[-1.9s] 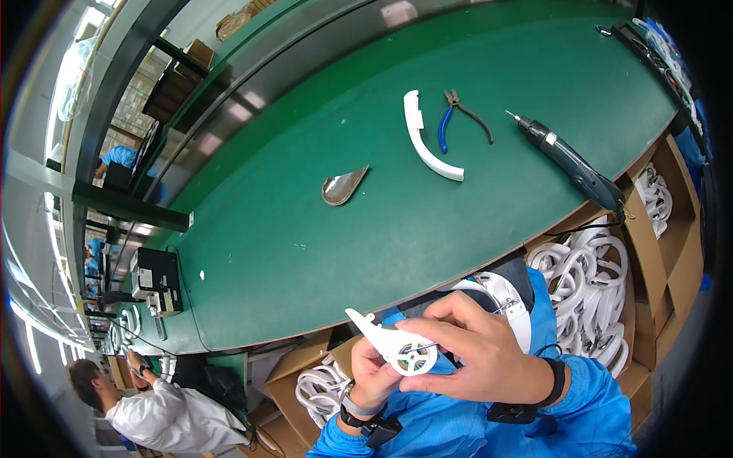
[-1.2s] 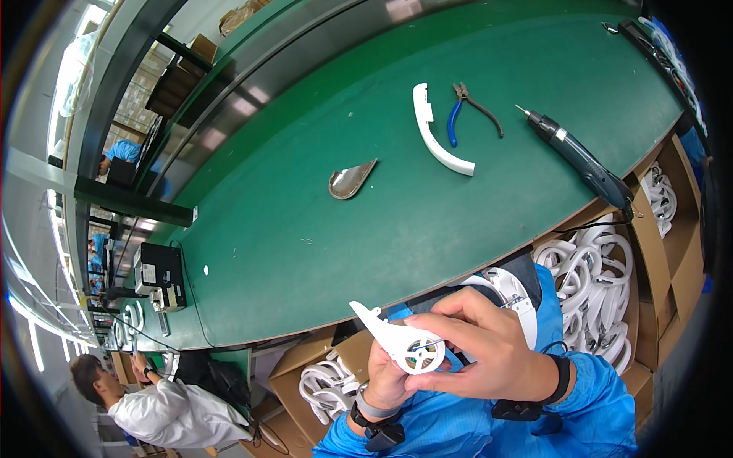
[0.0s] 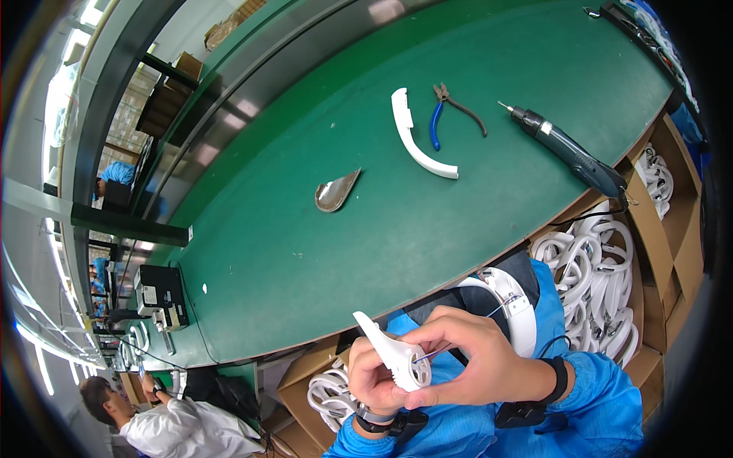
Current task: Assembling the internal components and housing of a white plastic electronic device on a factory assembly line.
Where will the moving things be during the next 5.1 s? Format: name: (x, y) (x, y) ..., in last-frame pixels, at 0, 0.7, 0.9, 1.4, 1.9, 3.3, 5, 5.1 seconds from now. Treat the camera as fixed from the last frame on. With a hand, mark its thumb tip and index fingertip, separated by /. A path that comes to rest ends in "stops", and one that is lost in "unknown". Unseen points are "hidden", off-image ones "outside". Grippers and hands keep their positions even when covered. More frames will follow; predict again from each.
white round fan module with pointed tab: (397, 357) (420, 336) (431, 330) (460, 320) (457, 294) (576, 291) (590, 285) (592, 283)
left hand: (425, 387)/(389, 345) (430, 354)/(406, 336) (442, 351)/(410, 341) (464, 344)/(458, 312) (462, 343)/(469, 305) (565, 322)/(569, 286) (567, 317)/(577, 275) (563, 315)/(570, 271)
right hand: (405, 404)/(404, 344) (428, 379)/(418, 322) (439, 372)/(422, 319) (469, 362)/(451, 302) (494, 338)/(457, 300) (568, 335)/(581, 247) (594, 323)/(577, 262) (600, 318)/(579, 259)

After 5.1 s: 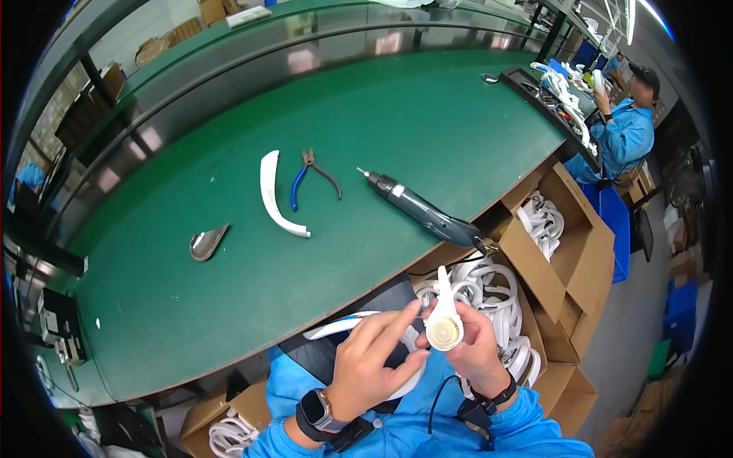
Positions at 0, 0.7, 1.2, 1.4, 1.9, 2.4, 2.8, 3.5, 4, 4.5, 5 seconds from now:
white round fan module with pointed tab: (444, 323) (471, 276) (491, 274) (492, 274) (494, 274) (484, 279) (482, 280) (472, 285) (439, 250) (515, 245) (587, 201)
white U-shaped neckband housing: (366, 319) (402, 336) (394, 349) (399, 352) (402, 339) (402, 348) (397, 350) (402, 349) (435, 340) (463, 346) (510, 313)
left hand: (419, 352)/(417, 315) (377, 403)/(381, 381) (395, 411)/(392, 384) (393, 414)/(393, 384) (403, 402)/(406, 367) (400, 393)/(409, 372) (394, 390)/(404, 375) (392, 397)/(398, 382) (404, 383)/(404, 360) (458, 362)/(444, 341) (505, 321)/(495, 314)
right hand: (456, 351)/(431, 304) (494, 290)/(463, 269) (508, 289)/(484, 268) (507, 289)/(487, 266) (512, 288)/(490, 263) (503, 294)/(483, 268) (500, 296)/(481, 268) (489, 298)/(466, 271) (463, 254)/(433, 237) (531, 258)/(511, 242) (613, 214)/(582, 197)

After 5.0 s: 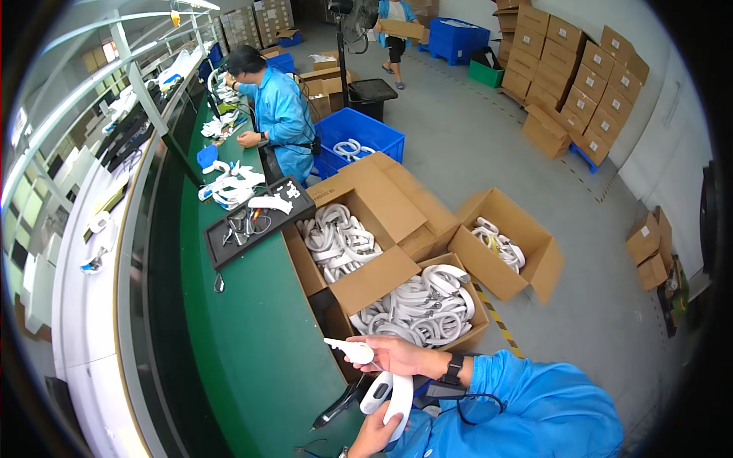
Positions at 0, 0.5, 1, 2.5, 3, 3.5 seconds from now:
white round fan module with pointed tab: (355, 352) (557, 273) (615, 320) (618, 258) (608, 208) (574, 173)
white U-shaped neckband housing: (399, 393) (537, 315) (603, 308) hidden (604, 208) (573, 176)
left hand: (400, 415)/(397, 403) (536, 334)/(533, 336) (601, 311)/(597, 316) (602, 261)/(596, 263) (606, 214)/(601, 213) (583, 180)/(578, 182)
right hand: (368, 337)/(349, 341) (567, 271)/(552, 264) (621, 324)/(614, 317) (622, 259)/(615, 255) (612, 208)/(605, 207) (577, 169)/(572, 172)

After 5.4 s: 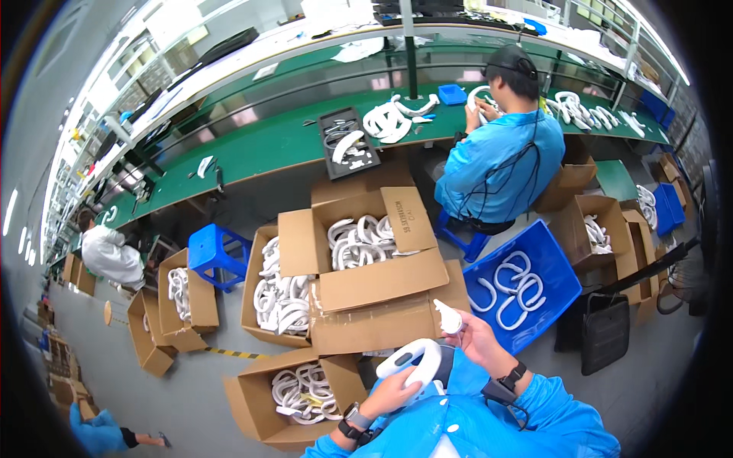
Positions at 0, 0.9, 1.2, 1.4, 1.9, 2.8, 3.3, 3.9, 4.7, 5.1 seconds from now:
white round fan module with pointed tab: (449, 318) (529, 322) (522, 311) (513, 311) (528, 317) (562, 303) (560, 312) (568, 311) (550, 303) (489, 259)
white U-shaped neckband housing: (426, 355) (518, 353) (509, 354) (509, 354) (525, 351) (547, 325) (541, 342) (551, 340) (539, 344) (479, 305)
left hand: (421, 384)/(423, 372) (515, 382)/(514, 372) (511, 383)/(508, 372) (511, 385)/(506, 376) (529, 379)/(525, 371) (549, 359)/(548, 349) (541, 376)/(539, 370) (555, 375)/(554, 364) (537, 373)/(534, 364) (480, 331)/(475, 324)
right hand: (464, 313)/(448, 311) (537, 318)/(522, 318) (529, 306)/(514, 307) (520, 304)/(505, 306) (535, 314)/(520, 315) (574, 297)/(561, 296) (571, 308)/(557, 309) (579, 304)/(562, 301) (557, 301)/(544, 299) (498, 255)/(483, 255)

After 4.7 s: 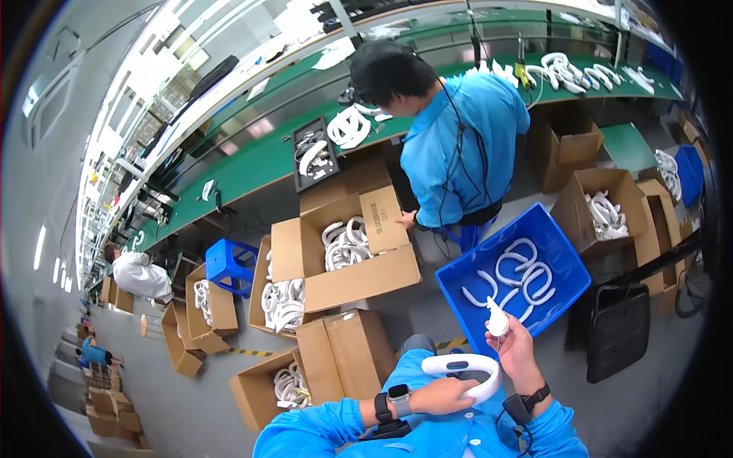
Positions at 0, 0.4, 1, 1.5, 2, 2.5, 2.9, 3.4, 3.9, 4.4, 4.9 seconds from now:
white round fan module with pointed tab: (497, 321) (419, 267) (372, 209) (375, 158) (385, 140) (388, 143) (392, 144) (390, 142) (393, 145) (399, 116) (399, 116)
white U-shaped neckband housing: (486, 366) (408, 316) (351, 249) (354, 206) (361, 180) (364, 179) (363, 172) (361, 176) stops
left hand: (473, 400)/(478, 387) (402, 343)/(406, 335) (348, 270)/(352, 266) (350, 222)/(354, 219) (353, 189)/(360, 190) (355, 186)/(363, 188) (350, 174)/(364, 179) (354, 178)/(364, 182) (354, 176)/(365, 180) (351, 174)/(364, 180) (347, 177)/(361, 180)
right hand: (513, 318)/(500, 313) (434, 262)/(422, 261) (386, 205)/(377, 211) (388, 160)/(379, 163) (397, 148)/(392, 149) (403, 150)/(393, 153) (406, 150)/(396, 154) (405, 149)/(394, 152) (408, 153)/(398, 156) (405, 154)/(414, 145) (391, 173)/(394, 179)

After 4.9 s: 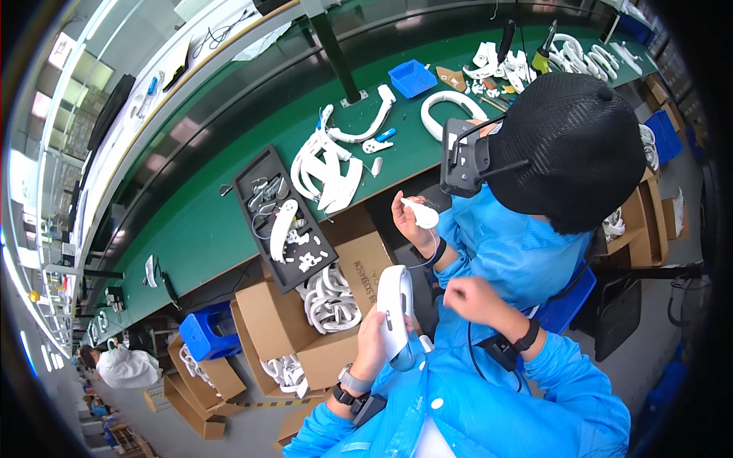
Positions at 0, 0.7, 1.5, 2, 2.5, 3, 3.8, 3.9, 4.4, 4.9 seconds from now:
white U-shaped neckband housing: (395, 306) (396, 274) (417, 269) (412, 272) (423, 268) (425, 261) (416, 261) stops
left hand: (380, 312)/(397, 304) (398, 286)/(403, 272) (318, 262)/(332, 258) (374, 350)/(378, 347) (345, 300)/(348, 298) (314, 219)/(297, 205) stops
right hand: (446, 296)/(450, 302) (407, 306)/(402, 288) (416, 293)/(416, 279) (417, 308)/(414, 287) (422, 295)/(418, 276) (422, 279)/(421, 266) (414, 283)/(415, 271) stops

